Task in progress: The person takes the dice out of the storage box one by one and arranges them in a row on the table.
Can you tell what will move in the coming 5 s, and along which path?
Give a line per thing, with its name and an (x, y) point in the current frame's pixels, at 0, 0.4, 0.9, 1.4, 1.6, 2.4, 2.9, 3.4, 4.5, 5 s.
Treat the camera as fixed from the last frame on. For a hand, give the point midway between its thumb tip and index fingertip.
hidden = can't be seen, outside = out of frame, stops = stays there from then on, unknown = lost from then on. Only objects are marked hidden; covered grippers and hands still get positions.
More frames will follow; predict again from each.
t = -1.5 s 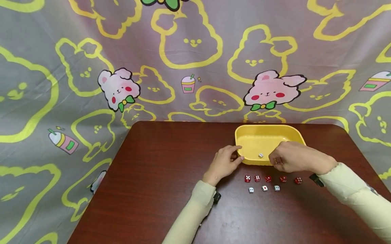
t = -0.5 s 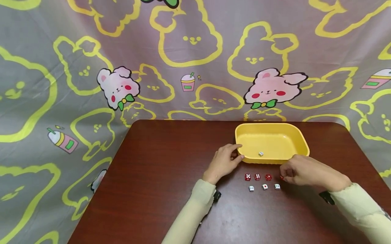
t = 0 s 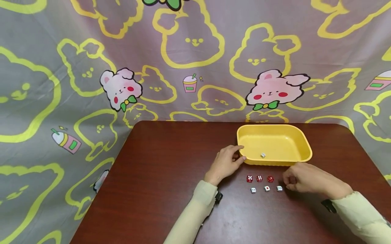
right hand: (289, 188) (289, 190) (289, 190) (289, 190) (289, 190) (289, 184) (284, 174) (279, 163) (267, 149) (264, 146)

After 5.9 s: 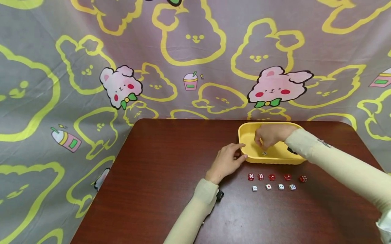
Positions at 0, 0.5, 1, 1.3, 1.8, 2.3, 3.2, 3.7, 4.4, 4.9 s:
white die: (265, 153) hidden hidden hidden hidden hidden hidden (282, 147) (295, 160) (301, 171)
right hand: (264, 150) (263, 153) (264, 153) (264, 153) (264, 151) (266, 150) (273, 150) (283, 153) (295, 164) (301, 175)

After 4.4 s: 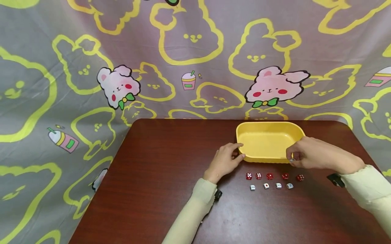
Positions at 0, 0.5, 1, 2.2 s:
white die: (292, 159) (298, 170) (303, 181) hidden
right hand: (293, 163) (298, 174) (304, 185) unknown

